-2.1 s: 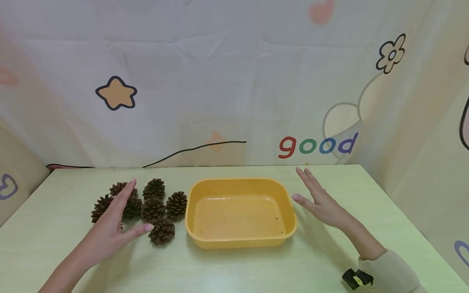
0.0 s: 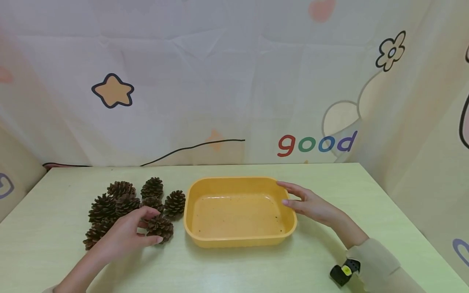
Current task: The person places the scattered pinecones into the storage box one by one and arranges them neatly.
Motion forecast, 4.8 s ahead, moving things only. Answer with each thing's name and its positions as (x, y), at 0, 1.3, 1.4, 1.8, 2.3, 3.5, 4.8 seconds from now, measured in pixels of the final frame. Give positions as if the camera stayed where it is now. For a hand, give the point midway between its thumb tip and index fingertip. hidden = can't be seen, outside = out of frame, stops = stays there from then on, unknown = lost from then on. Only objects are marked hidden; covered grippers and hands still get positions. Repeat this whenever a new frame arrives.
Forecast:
brown pinecone: (160, 230) (158, 228) (158, 226) (158, 220) (169, 215) (215, 209) (262, 217)
left hand: (170, 221) (168, 220) (168, 218) (168, 213) (177, 207) (221, 204) (266, 212)

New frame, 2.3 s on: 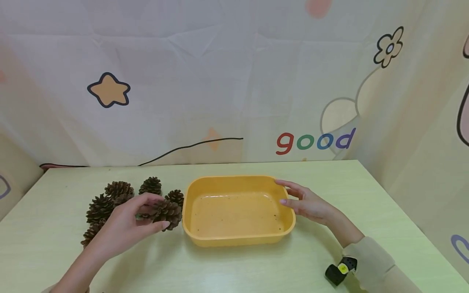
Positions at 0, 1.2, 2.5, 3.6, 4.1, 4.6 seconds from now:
brown pinecone: (167, 215) (213, 208) (261, 216) (274, 219) (274, 221) (273, 223)
left hand: (175, 207) (219, 203) (265, 210) (278, 217) (277, 218) (270, 213)

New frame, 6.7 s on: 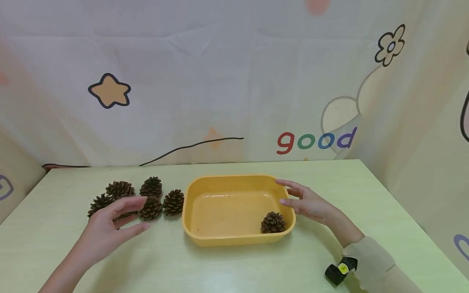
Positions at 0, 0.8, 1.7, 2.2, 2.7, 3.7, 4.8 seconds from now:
brown pinecone: (101, 235) (101, 235) (101, 235) (103, 234) (102, 235) (112, 235) (145, 222)
left hand: (158, 206) (123, 213) (118, 220) (119, 222) (119, 224) (127, 226) (157, 215)

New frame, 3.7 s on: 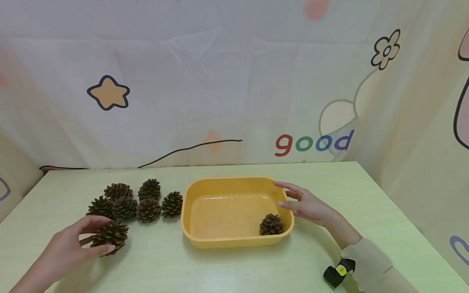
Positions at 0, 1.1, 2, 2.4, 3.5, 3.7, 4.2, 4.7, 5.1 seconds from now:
brown pinecone: (110, 238) (144, 224) (181, 214) (198, 211) (235, 212) (241, 215) (246, 220) (248, 222) (248, 224)
left hand: (125, 228) (155, 216) (189, 209) (204, 205) (238, 208) (243, 210) (249, 214) (250, 218) (250, 218)

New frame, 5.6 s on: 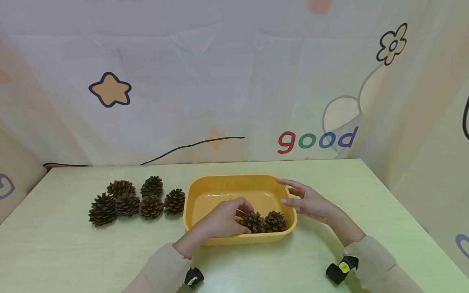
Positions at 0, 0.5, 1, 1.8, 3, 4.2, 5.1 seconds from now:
left hand: (254, 217) (255, 217) (250, 213) (227, 203) (187, 187) (186, 190) (181, 192)

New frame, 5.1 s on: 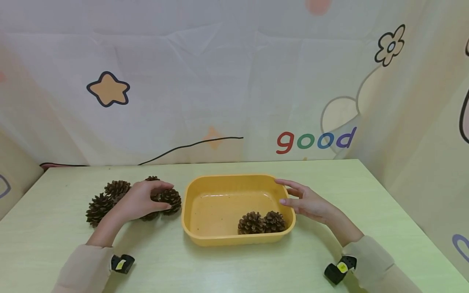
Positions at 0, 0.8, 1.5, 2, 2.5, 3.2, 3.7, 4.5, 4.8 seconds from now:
brown pinecone: (169, 201) (166, 196) (168, 194) (179, 199) (192, 204) (207, 210) (218, 216) (223, 221) (223, 223)
left hand: (179, 193) (174, 188) (174, 185) (184, 189) (197, 195) (212, 200) (223, 207) (230, 213) (231, 214)

